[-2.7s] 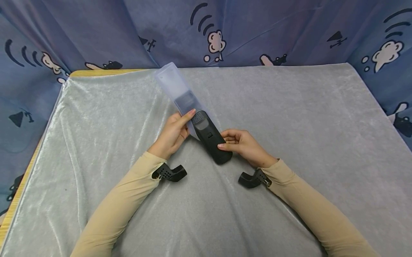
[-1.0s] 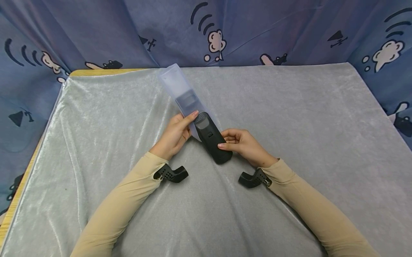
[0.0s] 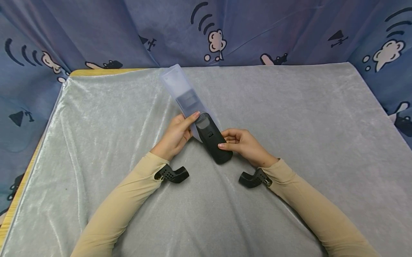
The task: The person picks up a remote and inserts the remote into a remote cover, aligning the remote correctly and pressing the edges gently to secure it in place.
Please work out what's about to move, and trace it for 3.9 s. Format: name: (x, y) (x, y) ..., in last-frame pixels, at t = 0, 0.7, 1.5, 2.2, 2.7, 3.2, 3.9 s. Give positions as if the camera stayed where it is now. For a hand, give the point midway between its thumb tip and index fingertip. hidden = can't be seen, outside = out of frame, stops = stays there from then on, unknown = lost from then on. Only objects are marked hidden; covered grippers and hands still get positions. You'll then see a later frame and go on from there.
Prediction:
black remote control: (205, 127) (205, 127) (201, 123) (202, 123) (202, 123) (203, 122) (196, 117)
translucent silicone remote cover: (189, 104) (188, 104) (184, 101) (185, 100) (187, 101) (189, 103) (182, 98)
left hand: (206, 114) (205, 112) (200, 109) (202, 110) (204, 112) (206, 114) (199, 108)

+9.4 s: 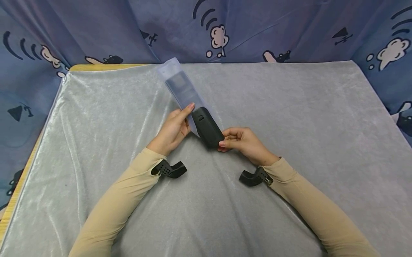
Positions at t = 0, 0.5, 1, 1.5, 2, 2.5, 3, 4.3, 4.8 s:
left hand: (202, 107) (203, 108) (203, 108) (203, 109) (204, 109) (205, 110) (206, 110) (208, 112) (209, 112)

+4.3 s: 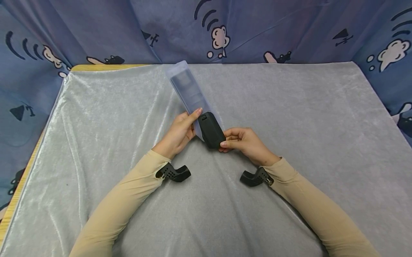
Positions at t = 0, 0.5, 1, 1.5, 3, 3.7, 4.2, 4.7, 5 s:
left hand: (209, 112) (210, 113) (211, 114) (212, 115) (214, 116) (216, 117) (217, 118) stops

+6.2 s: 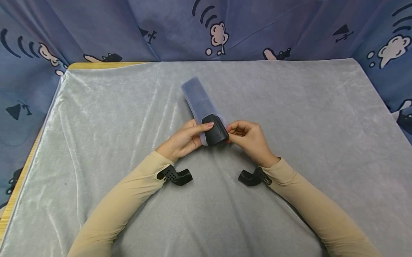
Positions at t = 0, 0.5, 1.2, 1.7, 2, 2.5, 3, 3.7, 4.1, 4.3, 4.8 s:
black remote control: (205, 112) (204, 113) (200, 111) (198, 108) (202, 110) (206, 113) (208, 113) (221, 102) (223, 102) (223, 101) (220, 104)
translucent silicone remote cover: (204, 111) (204, 113) (200, 112) (198, 109) (202, 110) (206, 113) (208, 113) (221, 103) (223, 103) (223, 102) (220, 104)
left hand: (221, 123) (221, 124) (216, 120) (216, 119) (217, 123) (220, 127) (221, 129) (211, 138) (213, 135) (214, 134) (212, 132)
right hand: (232, 134) (231, 135) (231, 136) (227, 139) (229, 131) (219, 107) (218, 106) (231, 96) stops

